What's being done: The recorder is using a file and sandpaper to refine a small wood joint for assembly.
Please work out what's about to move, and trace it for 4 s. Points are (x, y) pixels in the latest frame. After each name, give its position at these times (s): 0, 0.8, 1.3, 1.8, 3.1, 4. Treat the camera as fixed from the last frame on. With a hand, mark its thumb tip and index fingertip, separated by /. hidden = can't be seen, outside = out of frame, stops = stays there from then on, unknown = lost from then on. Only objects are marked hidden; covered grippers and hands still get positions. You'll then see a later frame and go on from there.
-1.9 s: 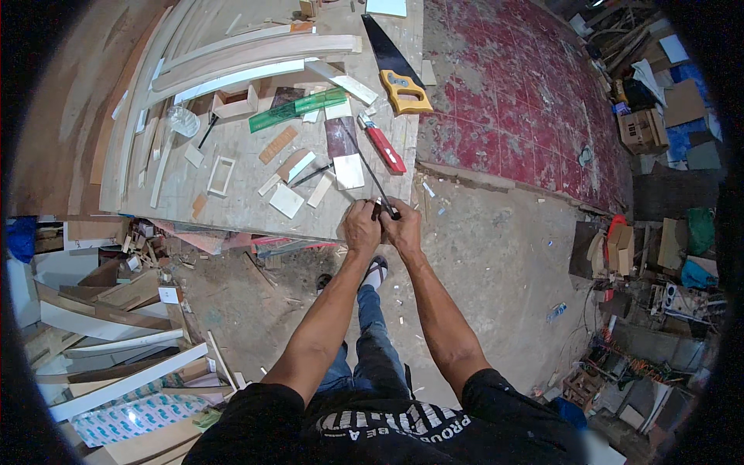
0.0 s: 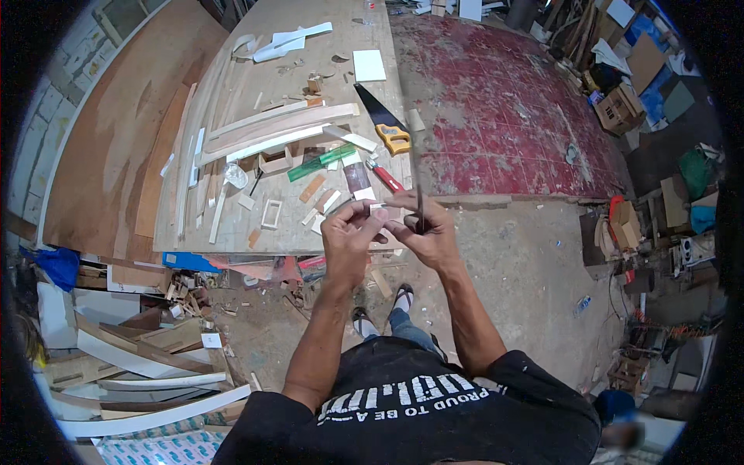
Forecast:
long metal file with black handle: (420, 192) (367, 194) (318, 257) (450, 226) (423, 224) (421, 223)
small pale wood joint piece: (378, 209) (385, 234) (399, 244) (408, 250) (406, 226) (408, 222)
left hand: (380, 211)/(380, 202) (394, 236)/(389, 234) (392, 254)/(390, 248) (406, 251)/(406, 249) (404, 223)/(402, 220) (403, 219)/(403, 218)
right hand: (393, 220)/(393, 199) (390, 253)/(390, 228) (391, 266)/(372, 243) (419, 260)/(417, 259) (412, 224)/(412, 228) (418, 239)/(419, 231)

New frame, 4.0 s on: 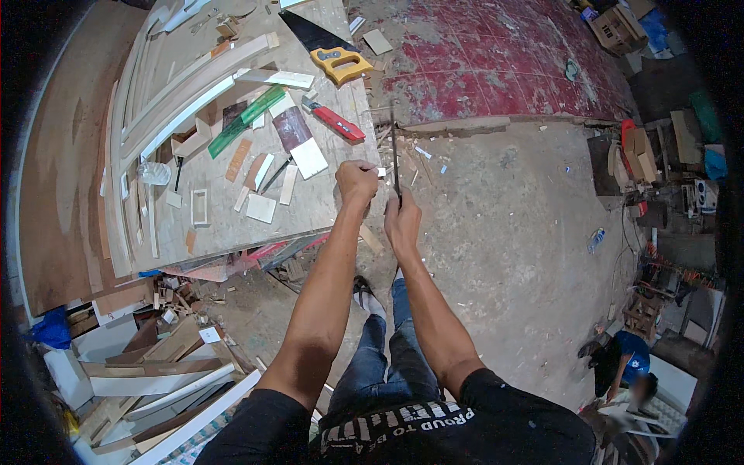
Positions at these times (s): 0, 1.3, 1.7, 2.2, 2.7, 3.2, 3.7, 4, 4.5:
long metal file with black handle: (396, 174) (386, 178) (391, 177) (388, 197) (394, 187) (390, 185) stops
right hand: (395, 198)/(396, 185) (394, 210)/(395, 186) (396, 213)/(396, 188) (398, 228)/(397, 200) (399, 225)/(400, 199) (395, 213)/(396, 190) (398, 208)/(397, 185) (399, 204)/(399, 188) (401, 201)/(396, 186)

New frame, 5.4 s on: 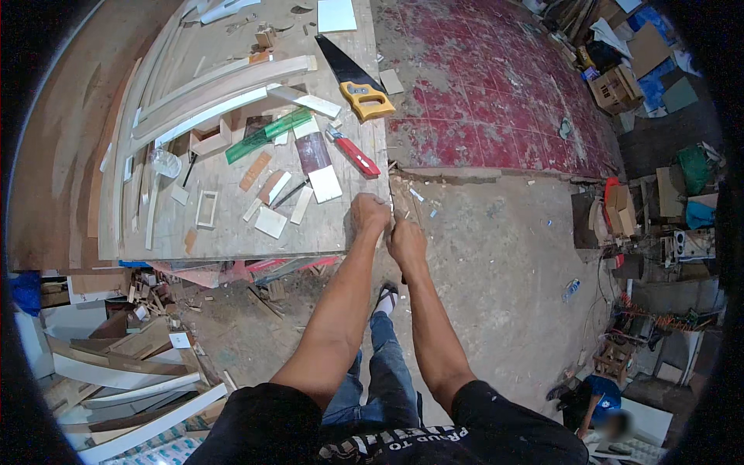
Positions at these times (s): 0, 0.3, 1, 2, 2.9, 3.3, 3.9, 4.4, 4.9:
long metal file with black handle: (393, 214) (395, 214) (395, 233) (396, 218) (395, 210) (386, 229) (387, 232) (386, 232) (391, 219)
right hand: (394, 243)/(394, 227) (396, 241)/(396, 226) (401, 252)/(400, 235) (391, 226)/(391, 219) (396, 226)/(395, 216) (388, 235)/(389, 222) (390, 240)/(391, 221) (391, 248)/(392, 226) (392, 238)/(392, 216)

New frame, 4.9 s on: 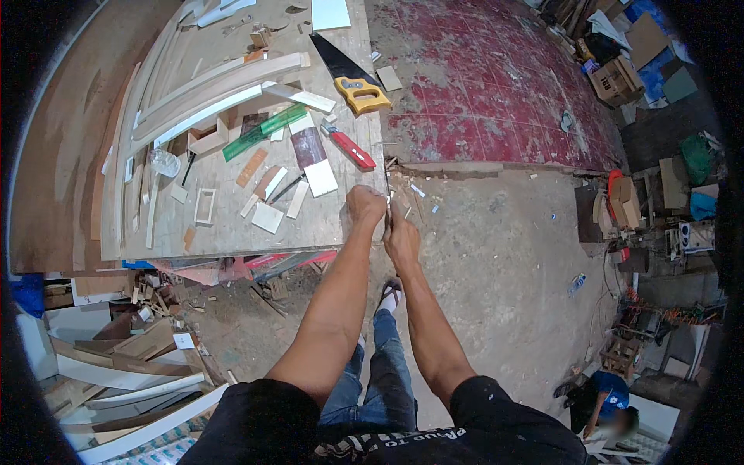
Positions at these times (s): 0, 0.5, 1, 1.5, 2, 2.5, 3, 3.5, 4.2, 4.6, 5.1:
right hand: (391, 231)/(391, 209) (389, 229)/(390, 207) (389, 241)/(389, 220) (386, 232)/(389, 212) (386, 232)/(387, 213) (389, 232)/(390, 215) (391, 215)/(390, 210) stops

